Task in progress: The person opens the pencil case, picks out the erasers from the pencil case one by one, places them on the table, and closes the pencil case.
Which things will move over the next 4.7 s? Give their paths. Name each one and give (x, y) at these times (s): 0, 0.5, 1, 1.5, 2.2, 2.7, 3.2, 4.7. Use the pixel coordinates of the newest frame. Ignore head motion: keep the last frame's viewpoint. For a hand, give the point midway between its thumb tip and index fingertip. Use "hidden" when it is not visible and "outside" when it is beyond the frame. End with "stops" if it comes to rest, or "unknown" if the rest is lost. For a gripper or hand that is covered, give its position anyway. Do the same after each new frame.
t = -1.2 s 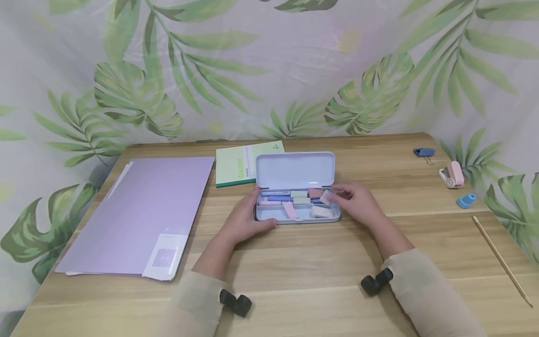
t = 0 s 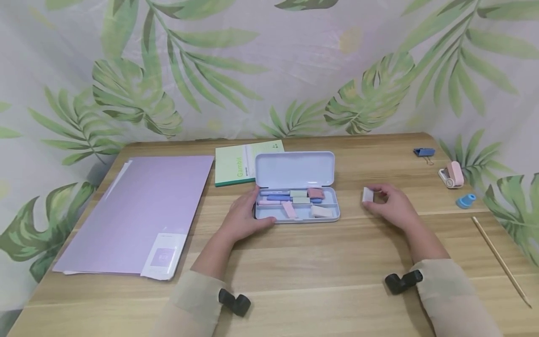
dark pink eraser: (316, 193) (316, 193) (316, 193) (321, 193) (384, 196) stops
pale green eraser: (301, 200) (301, 200) (301, 200) (301, 200) (301, 200) (301, 200) (301, 200) (395, 196)
right hand: (354, 194) (336, 191) (307, 195) (314, 191) (373, 194) (369, 191) (304, 198) (385, 198)

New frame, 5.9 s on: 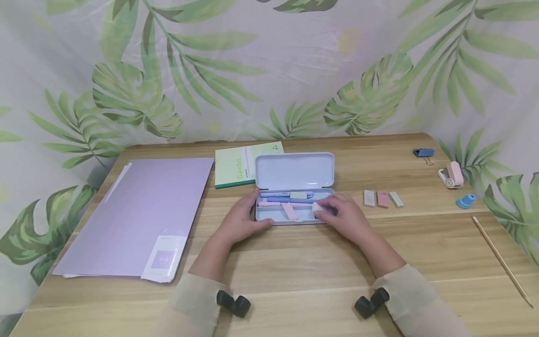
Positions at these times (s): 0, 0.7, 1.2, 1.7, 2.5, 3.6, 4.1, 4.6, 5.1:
white eraser: (318, 209) (381, 187) (412, 197) stops
light pink eraser: (289, 212) (289, 212) (289, 212) (289, 212) (290, 212) (303, 210) (388, 190) (425, 196) (423, 196)
right hand: (306, 207) (370, 187) (400, 198) unknown

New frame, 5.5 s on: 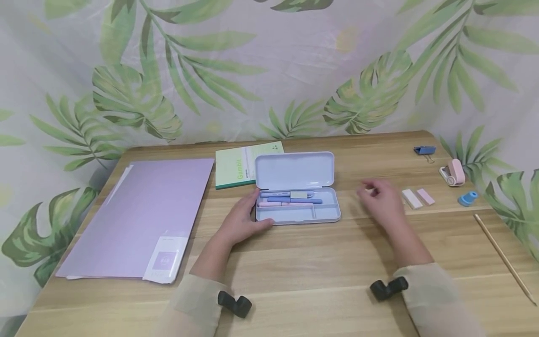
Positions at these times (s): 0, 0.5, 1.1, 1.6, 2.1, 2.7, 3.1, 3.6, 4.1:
pale green eraser: (299, 195) (298, 195) (298, 194) (299, 194) (299, 195) (343, 196) (376, 210) (375, 213) hidden
right hand: (350, 184) (295, 195) (293, 196) (293, 194) (291, 196) (335, 197) (368, 209) (364, 218) (350, 192)

